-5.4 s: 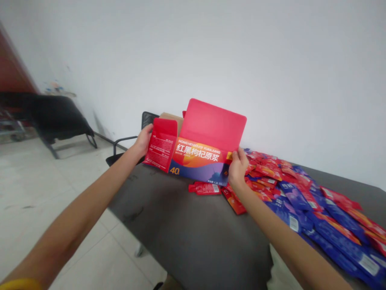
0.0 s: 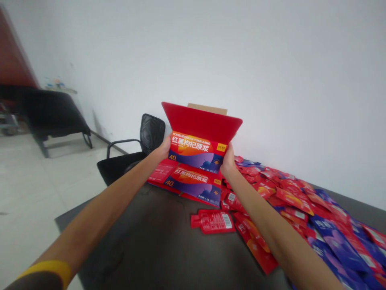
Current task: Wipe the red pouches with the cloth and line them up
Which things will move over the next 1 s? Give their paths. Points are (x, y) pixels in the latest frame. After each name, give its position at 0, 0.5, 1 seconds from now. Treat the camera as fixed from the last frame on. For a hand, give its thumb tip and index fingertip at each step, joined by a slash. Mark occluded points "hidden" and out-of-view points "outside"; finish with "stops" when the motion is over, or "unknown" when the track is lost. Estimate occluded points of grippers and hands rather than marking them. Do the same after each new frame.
red and purple cardboard box: (198, 147) (201, 152) (203, 158)

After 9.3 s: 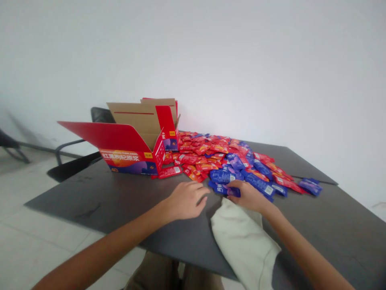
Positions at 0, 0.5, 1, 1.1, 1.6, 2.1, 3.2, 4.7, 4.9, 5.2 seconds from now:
off-white cloth: (246, 242) (246, 242) (246, 242) (246, 242) (246, 242) (246, 242) (230, 241) (235, 238) (228, 232) (220, 227)
red pouch: (193, 173) (198, 177) (196, 175) (196, 175) (198, 173) (209, 194) (287, 252) hidden hidden hidden
left hand: (203, 196)/(206, 192) (190, 176)/(195, 174) (191, 175)/(192, 175) (191, 175)/(192, 175) (190, 174)/(191, 175) (191, 193)/(200, 188) (213, 236)/(225, 234) (221, 268)/(244, 230) (204, 241)/(232, 227) (195, 238)/(227, 224)
right hand: (229, 195)/(225, 187) (199, 182)/(198, 175) (200, 180)/(197, 181) (200, 179)/(198, 179) (198, 177)/(198, 171) (206, 176)/(199, 183) (287, 234)/(284, 226) unknown

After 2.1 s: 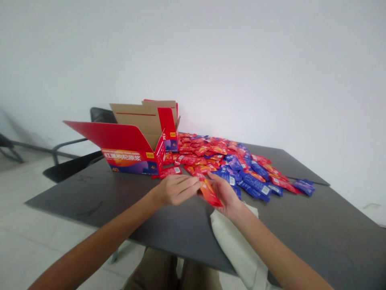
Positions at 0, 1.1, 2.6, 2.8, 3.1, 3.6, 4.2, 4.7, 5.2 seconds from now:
off-white cloth: (238, 240) (230, 238) (234, 235) (227, 229) (220, 225) (219, 213) (221, 216) (222, 222) (219, 223)
red pouch: (209, 192) (282, 247) hidden hidden hidden (222, 238) (221, 244) (218, 247) (214, 246)
left hand: (192, 191)/(201, 187) (212, 232)/(224, 230) (220, 262)/(242, 226) (204, 237)/(231, 224) (195, 235)/(226, 221) (206, 227)/(228, 213) (205, 230)/(227, 213) (205, 236)/(228, 221) (205, 236)/(227, 218)
right hand: (206, 175)/(199, 182) (282, 230)/(279, 223) unknown

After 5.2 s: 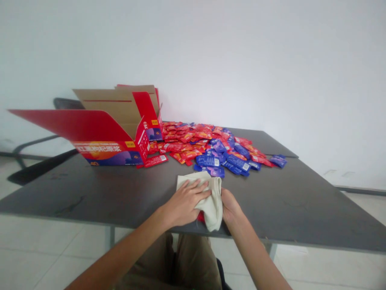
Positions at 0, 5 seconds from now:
off-white cloth: (205, 198) (200, 206)
red pouch: (201, 217) (206, 183)
left hand: (193, 211)/(212, 193) (194, 223)/(213, 201)
right hand: (207, 187)/(202, 181) (211, 193)/(207, 191)

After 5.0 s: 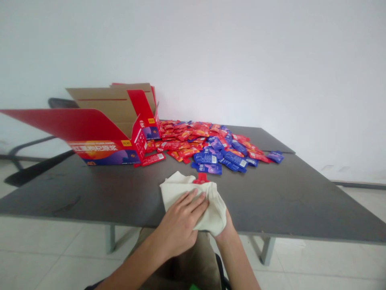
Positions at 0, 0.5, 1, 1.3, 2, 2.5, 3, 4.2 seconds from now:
off-white cloth: (196, 203) (196, 199) (194, 196) (181, 189) (182, 192) (174, 194) (173, 194) (162, 190)
red pouch: (202, 180) (202, 196) (202, 214) (249, 202) (284, 183) (271, 177) stops
red pouch: (151, 160) (151, 160) (151, 160) (151, 160) (151, 160) (151, 160) (148, 158) (195, 222)
left hand: (191, 219)/(209, 197) (191, 215)/(210, 194) (190, 213)/(207, 193) (178, 200)/(192, 179) (179, 209)/(193, 188) (167, 216)/(182, 194) (157, 219)/(177, 195) (167, 203)/(177, 192)

